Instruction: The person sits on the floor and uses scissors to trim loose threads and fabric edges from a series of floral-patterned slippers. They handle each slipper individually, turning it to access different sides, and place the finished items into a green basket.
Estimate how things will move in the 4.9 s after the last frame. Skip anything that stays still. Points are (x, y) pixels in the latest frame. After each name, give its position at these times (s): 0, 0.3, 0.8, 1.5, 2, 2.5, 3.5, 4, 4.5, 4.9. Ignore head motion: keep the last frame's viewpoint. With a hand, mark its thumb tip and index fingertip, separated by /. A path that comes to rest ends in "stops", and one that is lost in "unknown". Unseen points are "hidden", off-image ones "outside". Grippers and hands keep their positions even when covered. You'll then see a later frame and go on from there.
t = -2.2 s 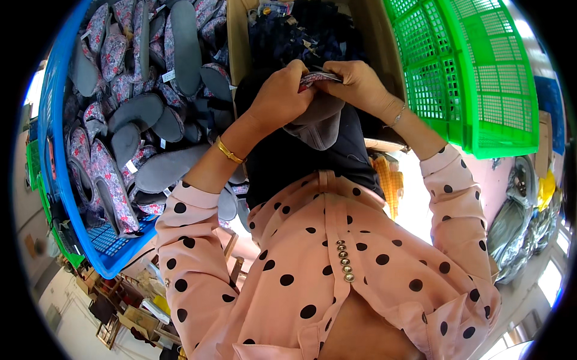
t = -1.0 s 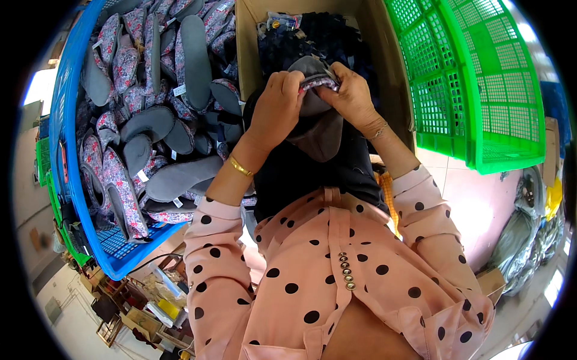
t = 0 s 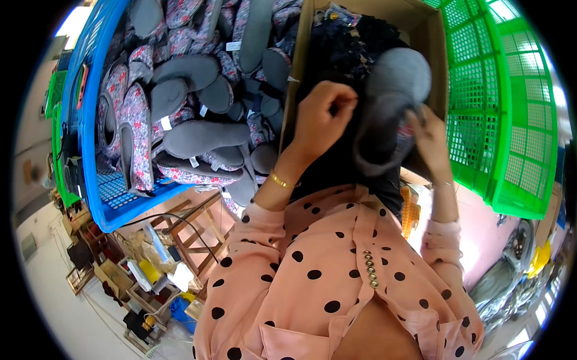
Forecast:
floral slipper with gray sole: (390, 110) (540, 123) hidden hidden hidden hidden hidden hidden hidden hidden
floral slipper with gray sole: hidden hidden (272, 177) (319, 164) (375, 181) (379, 189) (383, 184) (379, 186) (366, 180) (380, 180)
small thread snip scissors: (479, 150) (515, 172) (408, 157) (386, 166) (413, 178) (406, 187) (412, 173) (390, 166) (403, 183) (408, 181)
left hand: (352, 102)/(349, 96) (267, 146)/(259, 141) (273, 159)/(277, 147) (370, 189)/(377, 168) (366, 169)/(374, 154) (375, 192)/(380, 178) (375, 164)/(379, 162) (374, 162)/(378, 158) (377, 146)/(381, 135) (374, 194)/(397, 157)
right hand: (408, 113)/(413, 116) (535, 172)/(520, 157) (416, 149)/(398, 157) (378, 178)/(368, 171) (396, 186)/(394, 168) (388, 198)/(389, 179) (405, 180)/(415, 175) (391, 172)/(406, 172) (387, 185)/(391, 173) (390, 181)/(393, 178)

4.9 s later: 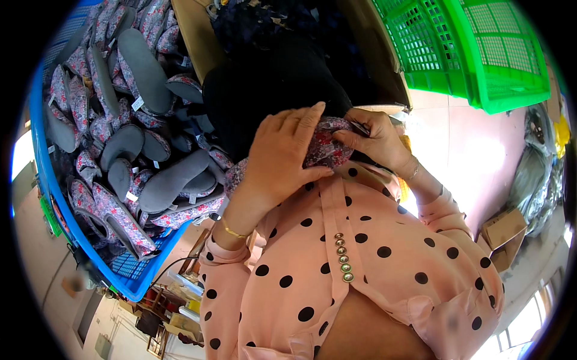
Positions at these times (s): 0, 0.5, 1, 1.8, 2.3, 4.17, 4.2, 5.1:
floral slipper with gray sole: (323, 144) (253, 118) (242, 129) (225, 162) (268, 115) (273, 114) (272, 112) (274, 127)
small thread snip scissors: (359, 127) (304, 118) (318, 72) (316, 93) (344, 72) (313, 70) (313, 72) (342, 116)
left hand: (323, 162)/(323, 111) (236, 106)/(222, 71) (192, 121)/(195, 97) (290, 128)/(284, 109) (293, 122)/(293, 101) (298, 121)/(290, 111) (297, 121)/(289, 110) (318, 148)/(320, 133)
right hand: (336, 138)/(342, 132) (281, 126)/(282, 103) (328, 70)/(308, 90) (311, 103)/(323, 89) (325, 91)/(325, 95) (319, 77)/(323, 83) (317, 80)/(323, 81) (339, 131)/(359, 117)

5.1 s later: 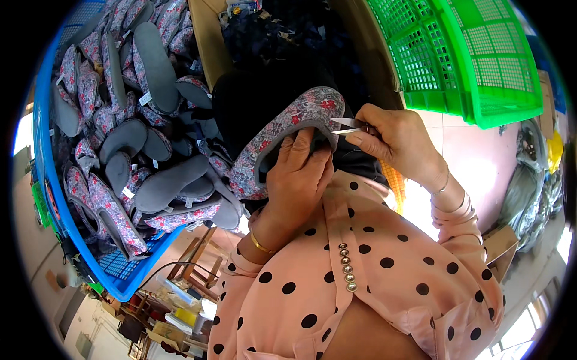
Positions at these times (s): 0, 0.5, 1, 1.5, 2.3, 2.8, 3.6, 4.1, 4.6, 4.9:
floral slipper with gray sole: (284, 133) (285, 132) (283, 131) (283, 132) (288, 134) (356, 214) (303, 215) (291, 161) (295, 128) (291, 119)
small thread snip scissors: (350, 126) (331, 126) (326, 126) (326, 127) (340, 144) (355, 164) (323, 188) (314, 125) (325, 134) (328, 113)
left hand: (324, 157)/(327, 141) (324, 160)/(329, 143) (324, 159)/(327, 143) (324, 159)/(327, 144) (322, 163)/(323, 150) (308, 214)/(328, 183) (307, 258)/(315, 220) (288, 171)/(279, 157) (271, 119)/(265, 107) (259, 126)/(255, 120)
right hand: (347, 139)/(365, 129) (332, 137)/(349, 132) (330, 134)/(348, 134) (329, 134)/(349, 136) (368, 98)/(369, 110) (367, 208)/(321, 179) (336, 245)/(311, 201) (298, 171)/(289, 152) (336, 131)/(333, 119) (327, 115)/(331, 103)

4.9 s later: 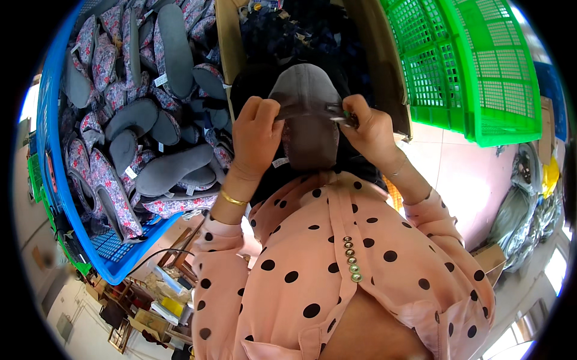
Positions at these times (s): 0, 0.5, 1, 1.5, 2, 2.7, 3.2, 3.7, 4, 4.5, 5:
floral slipper with gray sole: (308, 117) (313, 111) (285, 119) (315, 165) (329, 182) (327, 173) (335, 173) (336, 174) (336, 175) (335, 169) (317, 162)
small thread snip scissors: (343, 116) (339, 67) (382, 119) (374, 164) (365, 175) (365, 172) (361, 151) (342, 150) (335, 152) (376, 159) (348, 126)
left hand: (277, 120)/(275, 114) (287, 117)/(276, 90) (253, 96)/(254, 86) (292, 185)/(291, 199) (328, 164)/(333, 157) (319, 147)/(322, 141) (329, 151)/(331, 147) (328, 151)/(330, 147) (326, 146)/(326, 143) (333, 174)/(341, 142) (331, 144)/(329, 112)
right hand: (341, 118)/(347, 107) (324, 79)/(325, 83) (360, 129)/(358, 97) (353, 172)/(353, 153) (350, 183)/(350, 163) (350, 176)/(350, 159) (359, 159)/(371, 154) (342, 157)/(361, 150) (340, 150)/(355, 150) (360, 164)/(361, 163) (340, 140)/(338, 124)

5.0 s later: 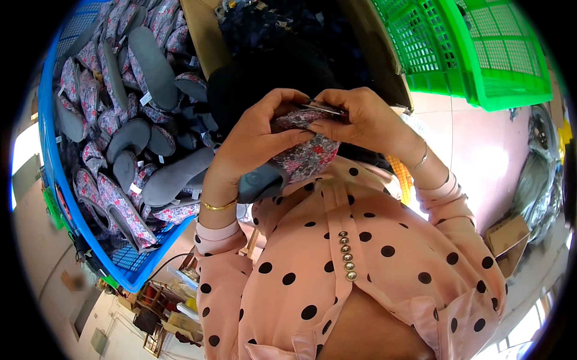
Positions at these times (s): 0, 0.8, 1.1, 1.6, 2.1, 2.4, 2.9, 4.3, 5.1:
floral slipper with gray sole: (298, 153) (270, 123) (270, 118) (317, 164) (338, 199) (319, 113) (315, 129) (284, 90) hidden
small thread snip scissors: (326, 109) (360, 133) (352, 143) (357, 175) (357, 152) (320, 66) (335, 125) (300, 71) (514, 43)
left hand: (308, 133)/(303, 98) (340, 165)/(321, 133) (338, 164)/(318, 143) (335, 227)/(332, 207) (331, 206)/(336, 186) (308, 104)/(301, 95) (305, 117)/(301, 108) (276, 83)/(259, 60) (233, 188)/(230, 188)
right hand: (318, 126)/(316, 109) (342, 139)/(340, 127) (344, 155)/(338, 137) (365, 217)/(356, 180) (341, 187)/(334, 173) (318, 100)/(321, 99) (344, 148)/(328, 106) (304, 77)/(306, 58) (516, 33)/(506, 36)

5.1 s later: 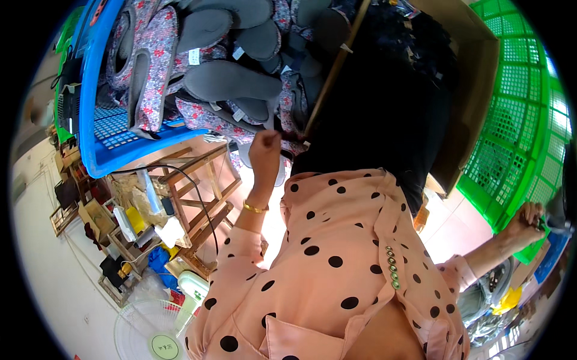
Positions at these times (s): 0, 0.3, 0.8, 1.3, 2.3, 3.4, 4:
floral slipper with gray sole: (216, 121) (211, 113) (319, 118) (416, 162) (438, 174) (438, 172) (445, 178)
small thread snip scissors: (541, 222) (449, 168) (437, 165) (450, 176) (441, 171) (450, 166) (445, 159)
left hand: (278, 138)/(275, 135) (233, 128)/(235, 113) (277, 129)/(282, 108) (400, 146)/(402, 141) (459, 164)/(451, 158) (447, 145)/(451, 138) (451, 155)/(455, 154)
right hand: (546, 219)/(541, 215) (464, 163)/(449, 163) (424, 167)/(420, 150) (436, 175)/(444, 167) (441, 180)/(436, 179) (452, 174)/(448, 178) (449, 170)/(446, 170)

